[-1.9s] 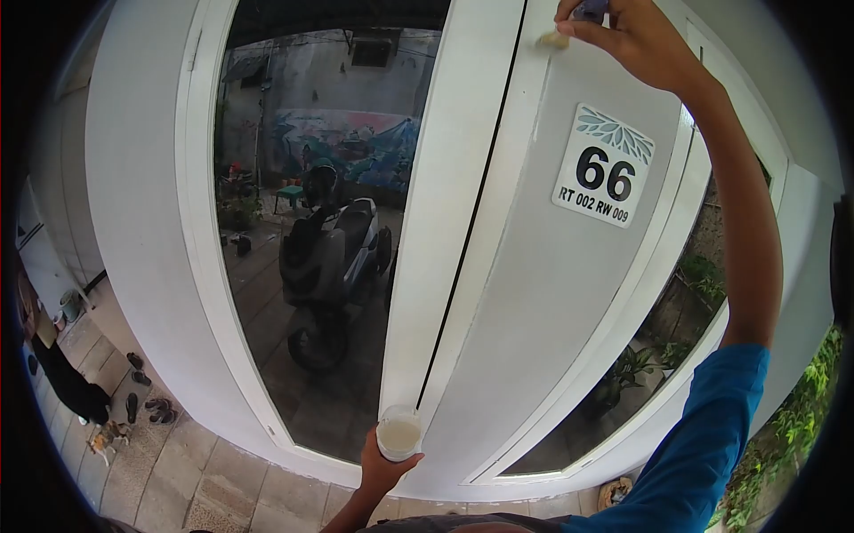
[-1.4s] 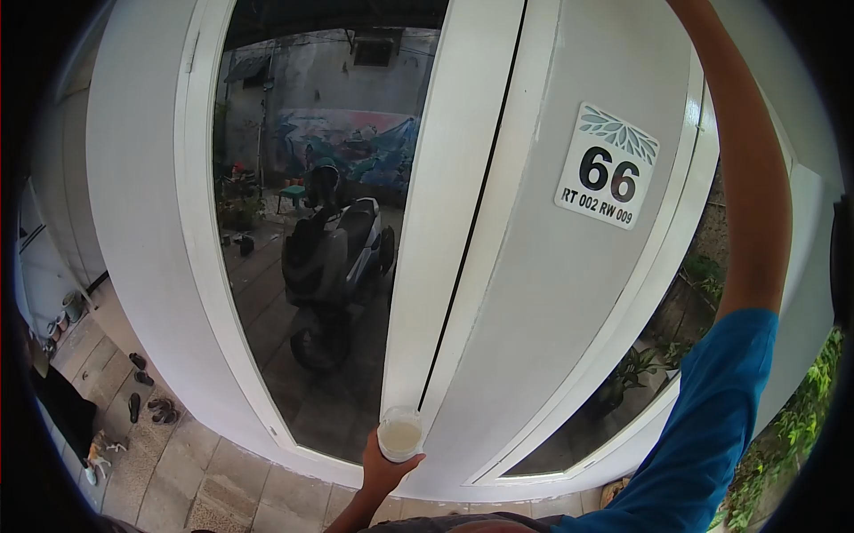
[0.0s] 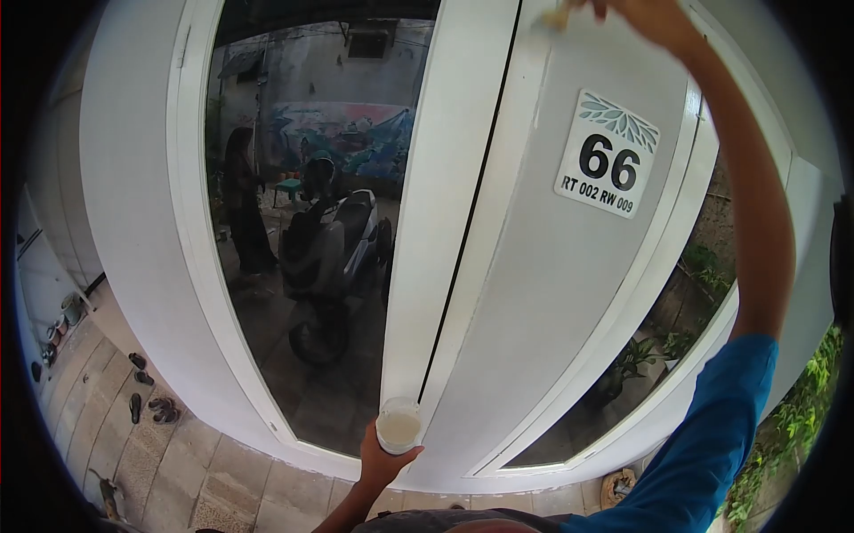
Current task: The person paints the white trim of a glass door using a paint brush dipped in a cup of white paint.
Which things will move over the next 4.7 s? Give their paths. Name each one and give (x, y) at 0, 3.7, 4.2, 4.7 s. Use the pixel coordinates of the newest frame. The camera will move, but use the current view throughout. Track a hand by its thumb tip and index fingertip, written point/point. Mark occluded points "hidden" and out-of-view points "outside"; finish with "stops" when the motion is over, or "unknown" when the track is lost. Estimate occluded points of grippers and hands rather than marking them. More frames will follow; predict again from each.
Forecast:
paint brush with purple-tipped wooden handle: (568, 9) hidden (548, 116) (553, 100)
right hand: outside outside (542, 120)/(544, 113) unknown

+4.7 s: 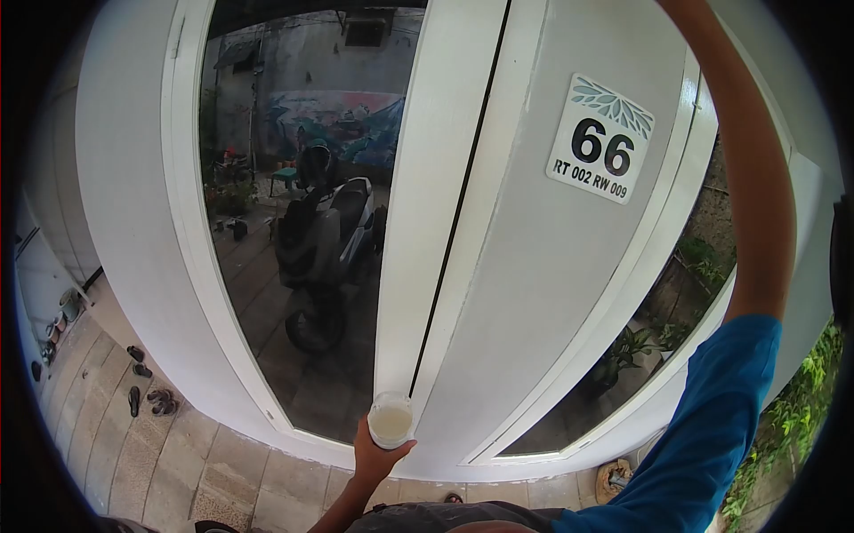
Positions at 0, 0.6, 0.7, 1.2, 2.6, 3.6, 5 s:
plastic cup of white paint: (390, 422) (388, 424) (386, 424) (367, 426) (397, 456) (462, 458) (371, 463)
paint brush with purple-tipped wooden handle: (542, 83) (548, 64) (533, 126) (445, 376) (495, 414) (486, 448) (395, 459)

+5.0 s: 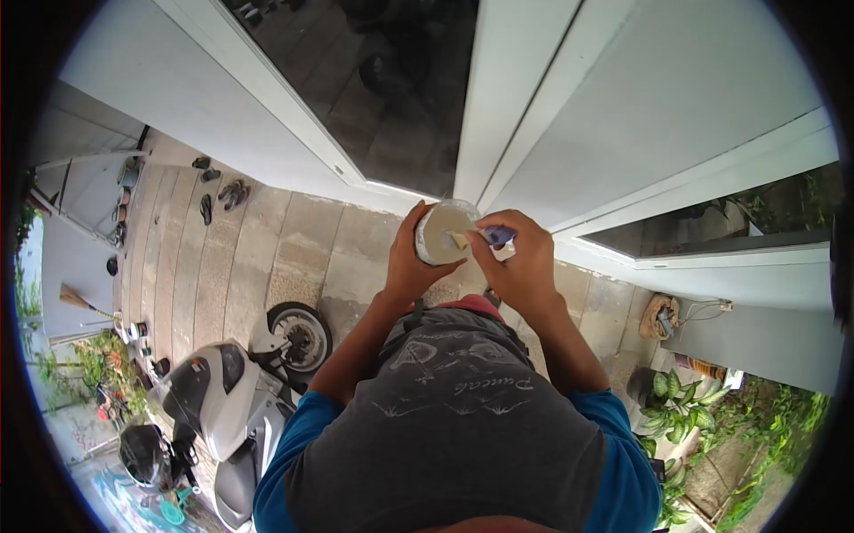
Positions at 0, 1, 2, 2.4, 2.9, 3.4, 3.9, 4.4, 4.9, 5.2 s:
plastic cup of white paint: (446, 232) (432, 235) (451, 200) (435, 185) (431, 181) (414, 167) (409, 161) stops
paint brush with purple-tipped wooden handle: (478, 237) (458, 242) (466, 216) (439, 190) (438, 200) (484, 206) (489, 194) (481, 200) (511, 156) (477, 199)
left hand: (463, 261)/(423, 203) (446, 265)/(427, 207) (444, 227)/(454, 174) (423, 213)/(446, 161) (417, 210)/(440, 163) (405, 197)/(422, 149) (399, 192)/(417, 141) stops
right hand: (469, 236)/(482, 228) (453, 242)/(462, 240) (466, 214)/(475, 219) (439, 187)/(445, 191) (448, 200)/(451, 210) (488, 225)/(492, 218) (495, 205)/(493, 203) (488, 206)/(487, 203) (508, 178)/(509, 173) (488, 207)/(484, 205)

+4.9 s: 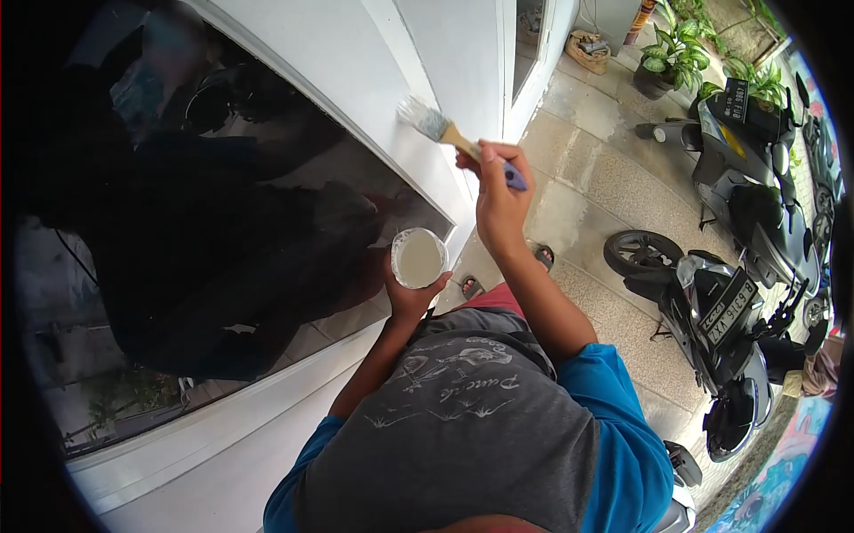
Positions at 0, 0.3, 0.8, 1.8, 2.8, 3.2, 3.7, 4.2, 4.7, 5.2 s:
paint brush with purple-tipped wooden handle: (463, 143) (476, 196) (474, 177) (475, 199) (469, 126) (474, 196) (462, 133) (467, 134) (476, 196) (458, 139)
right hand: (489, 152)/(480, 150) (487, 187)/(482, 192) (487, 175)/(483, 178) (484, 194)/(480, 198) (492, 129)/(483, 133) (484, 188)/(481, 194) (487, 141)/(481, 142) (481, 134)/(476, 139) (484, 187)/(482, 192) (488, 149)/(481, 148)

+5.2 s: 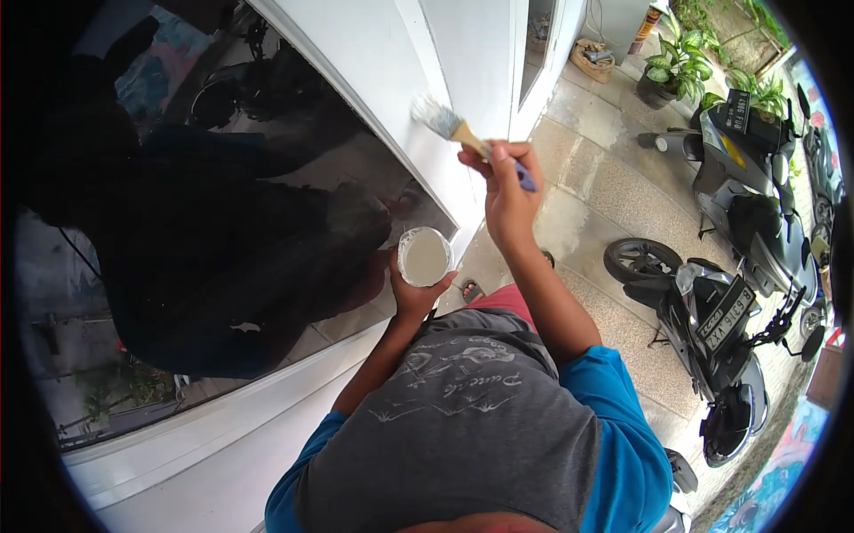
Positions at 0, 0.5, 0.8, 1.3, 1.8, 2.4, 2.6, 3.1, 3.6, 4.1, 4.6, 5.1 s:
paint brush with purple-tipped wooden handle: (474, 141) (481, 142) (477, 155) (484, 108) (484, 175) (485, 192) (481, 139) (483, 198) (469, 156) (473, 144) (479, 198) (474, 162)
right hand: (503, 152)/(495, 151) (498, 138)/(492, 144) (498, 161)/(493, 162) (517, 124)/(508, 121) (495, 171)/(490, 177) (495, 183)/(491, 188) (499, 137)/(492, 143) (493, 187)/(490, 191) (491, 162)/(486, 163) (493, 152)/(488, 154) (488, 192)/(485, 197) (492, 171)/(488, 169)

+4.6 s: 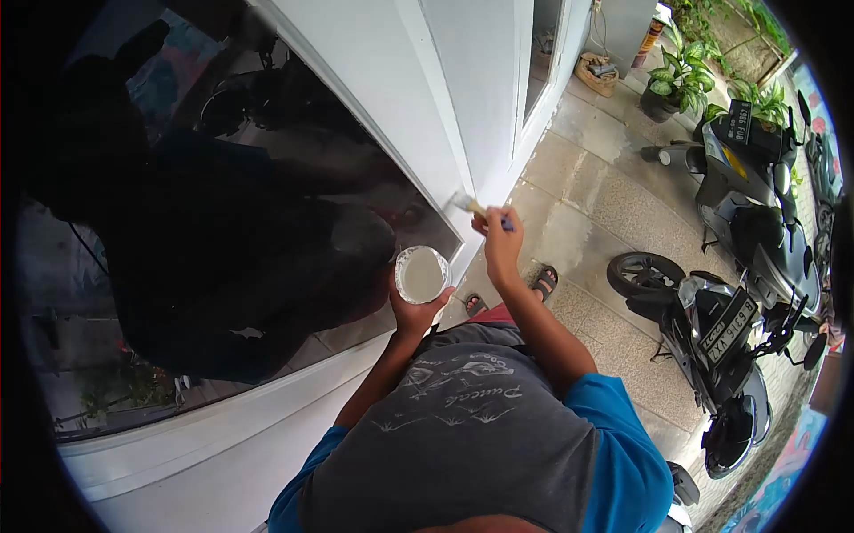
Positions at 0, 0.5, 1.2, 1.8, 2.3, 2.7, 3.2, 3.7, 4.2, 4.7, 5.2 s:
plastic cup of white paint: (422, 274) (424, 271) (428, 267) (440, 269) (463, 280) (472, 297) (475, 297) (483, 292) (490, 292) (486, 299) (488, 291)
paint brush with purple-tipped wooden handle: (482, 212) (477, 177) (494, 102) (477, 158) (484, 185) (490, 66) (487, 186) (477, 148) (499, 49) (481, 187) (481, 167)
left hand: (451, 291)/(402, 261) (454, 289)/(407, 257) (456, 285)/(406, 253) (474, 279)/(418, 257) (500, 278)/(438, 276) (509, 289)/(449, 298) (511, 288)/(450, 299) (519, 282)/(459, 294) (524, 284)/(466, 296) (520, 288)/(459, 302) (523, 282)/(463, 292)
right hand: (491, 207)/(488, 211) (495, 185)/(491, 184) (495, 145)/(498, 114) (490, 178)/(476, 162) (501, 199)/(491, 192) (518, 107)/(508, 93) (500, 192)/(488, 187) (506, 171)/(489, 171) (530, 104)/(519, 108) (495, 194)/(484, 199) (508, 181)/(496, 192)

